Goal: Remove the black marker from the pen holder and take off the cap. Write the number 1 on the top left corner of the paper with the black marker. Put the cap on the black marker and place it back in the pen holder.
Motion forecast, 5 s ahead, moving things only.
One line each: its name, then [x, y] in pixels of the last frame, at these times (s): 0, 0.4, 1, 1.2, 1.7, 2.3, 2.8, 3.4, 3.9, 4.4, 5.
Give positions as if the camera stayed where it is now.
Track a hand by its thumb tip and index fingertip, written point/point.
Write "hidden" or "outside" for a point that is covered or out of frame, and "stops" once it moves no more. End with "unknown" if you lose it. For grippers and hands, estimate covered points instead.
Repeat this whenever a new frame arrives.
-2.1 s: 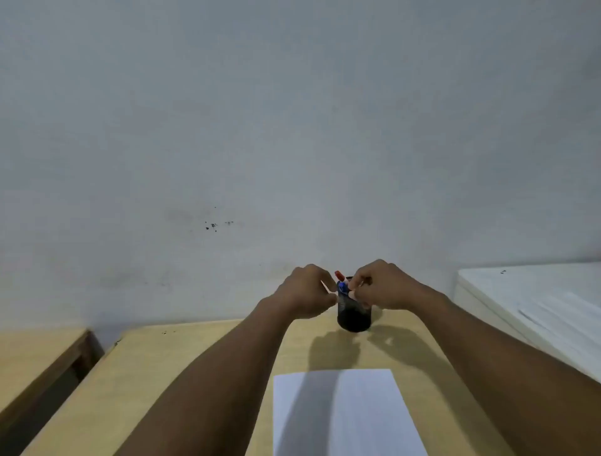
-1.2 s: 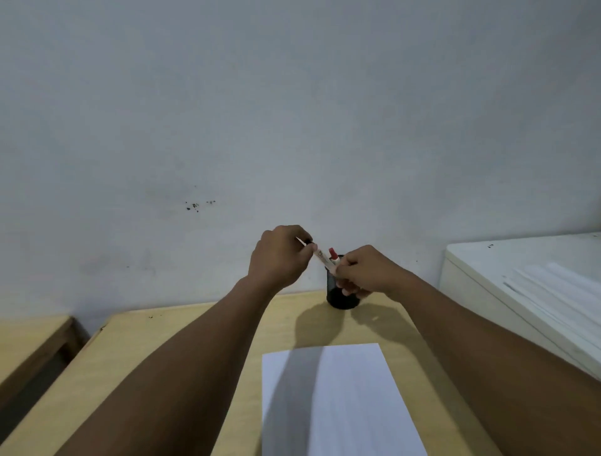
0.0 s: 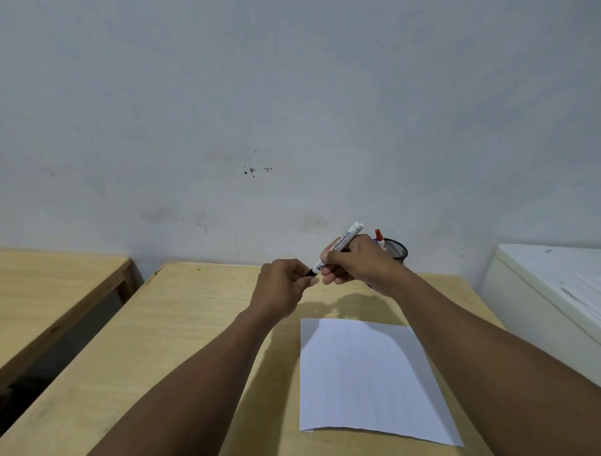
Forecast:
black marker with white barrel: [338, 247] [335, 258] [347, 255] [344, 263] [344, 280] [334, 303] [341, 299] [353, 263] [351, 259] [355, 252] [383, 244]
black marker cap: [311, 274] [309, 284] [275, 317] [275, 320] [280, 315] hidden hidden [297, 279] [314, 267] [319, 254] hidden
left hand: [316, 279]/[311, 279] [306, 288]/[298, 301] [269, 322]/[271, 317] [269, 322]/[273, 317] [313, 341]/[292, 297] [314, 348]/[287, 301] [313, 347]/[288, 302] [297, 275]/[297, 277] [311, 264]/[312, 265] [320, 250]/[319, 255] [377, 223]/[370, 222]
right hand: [324, 257]/[322, 261] [320, 265]/[319, 270] [335, 264]/[333, 270] [333, 270]/[330, 276] [325, 289]/[327, 290] [313, 311]/[315, 312] [320, 305]/[320, 308] [340, 264]/[336, 269] [338, 258]/[337, 260] [341, 248]/[338, 252] [412, 245]/[413, 245]

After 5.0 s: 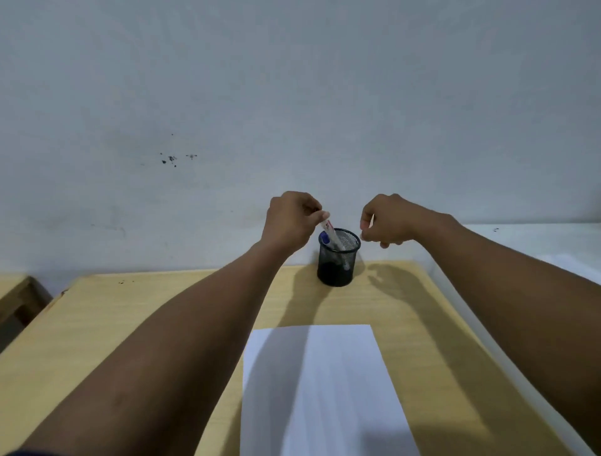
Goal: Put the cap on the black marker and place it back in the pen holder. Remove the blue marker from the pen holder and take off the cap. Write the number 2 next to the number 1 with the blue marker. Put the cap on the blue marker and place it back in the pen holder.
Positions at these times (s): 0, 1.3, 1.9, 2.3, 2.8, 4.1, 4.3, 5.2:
black marker with white barrel: [333, 236] hidden [343, 251] stops
blue marker with white barrel: [333, 253] [314, 225] [258, 267] [286, 284] [285, 305] [309, 261] [312, 260] [304, 235]
blue marker cap: [324, 238] [295, 212] [208, 295] [211, 339] [227, 341] [257, 278] [260, 275] [266, 230]
left hand: [327, 213]/[320, 211] [293, 211]/[295, 209] [200, 294]/[202, 302] [216, 344]/[218, 344] [255, 356]/[238, 332] [261, 284]/[260, 280] [261, 280]/[261, 277] [276, 233]/[268, 235]
right hand: [365, 234]/[367, 234] [320, 235]/[320, 245] [246, 260]/[243, 277] [265, 298]/[263, 301] [262, 320]/[263, 321] [289, 262]/[283, 266] [292, 259]/[286, 262] [351, 266]/[358, 269]

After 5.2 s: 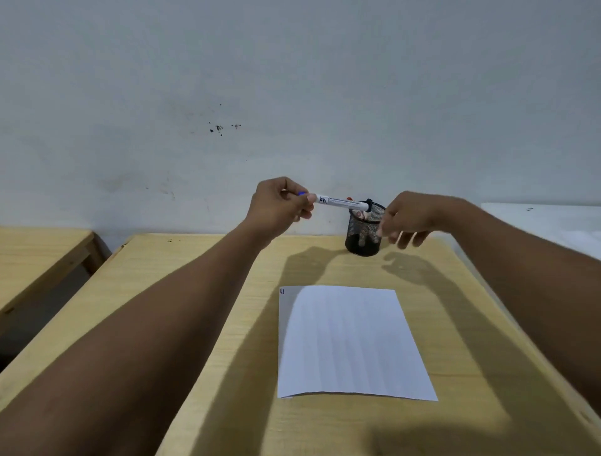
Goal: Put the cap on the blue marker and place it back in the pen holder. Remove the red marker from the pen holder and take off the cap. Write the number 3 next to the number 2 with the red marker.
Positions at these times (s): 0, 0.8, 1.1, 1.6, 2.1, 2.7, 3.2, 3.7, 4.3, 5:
blue marker with white barrel: [338, 202] [366, 225] [366, 225] [366, 225] [366, 225] [366, 225] [366, 225] [366, 225] hidden hidden
blue marker cap: [303, 196] [372, 207] [372, 207] [372, 207] [372, 207] [372, 207] [372, 207] [372, 207] [372, 207] hidden
red marker with white barrel: [362, 221] [362, 216] [363, 214] [342, 198] [298, 228] [313, 257] [318, 269] [330, 261] [342, 223] [343, 214]
red marker cap: [349, 198] hidden hidden [323, 184] [262, 243] [266, 293] [267, 296] [268, 293] [297, 237] [303, 227]
left hand: [312, 198]/[305, 200] [358, 199]/[363, 186] [350, 206]/[356, 205] [318, 180]/[320, 180] [259, 243]/[261, 253] [265, 300]/[271, 301] [291, 311]/[275, 287] [275, 299]/[271, 299] [296, 239]/[295, 240] [306, 226]/[301, 232]
right hand: [381, 234]/[387, 237] [397, 228]/[396, 233] [390, 232]/[388, 236] [338, 205]/[347, 221] [281, 219]/[280, 234] [293, 276]/[298, 279] [297, 283]/[298, 283] [305, 271]/[304, 273] [320, 226]/[318, 234] [314, 216]/[312, 229]

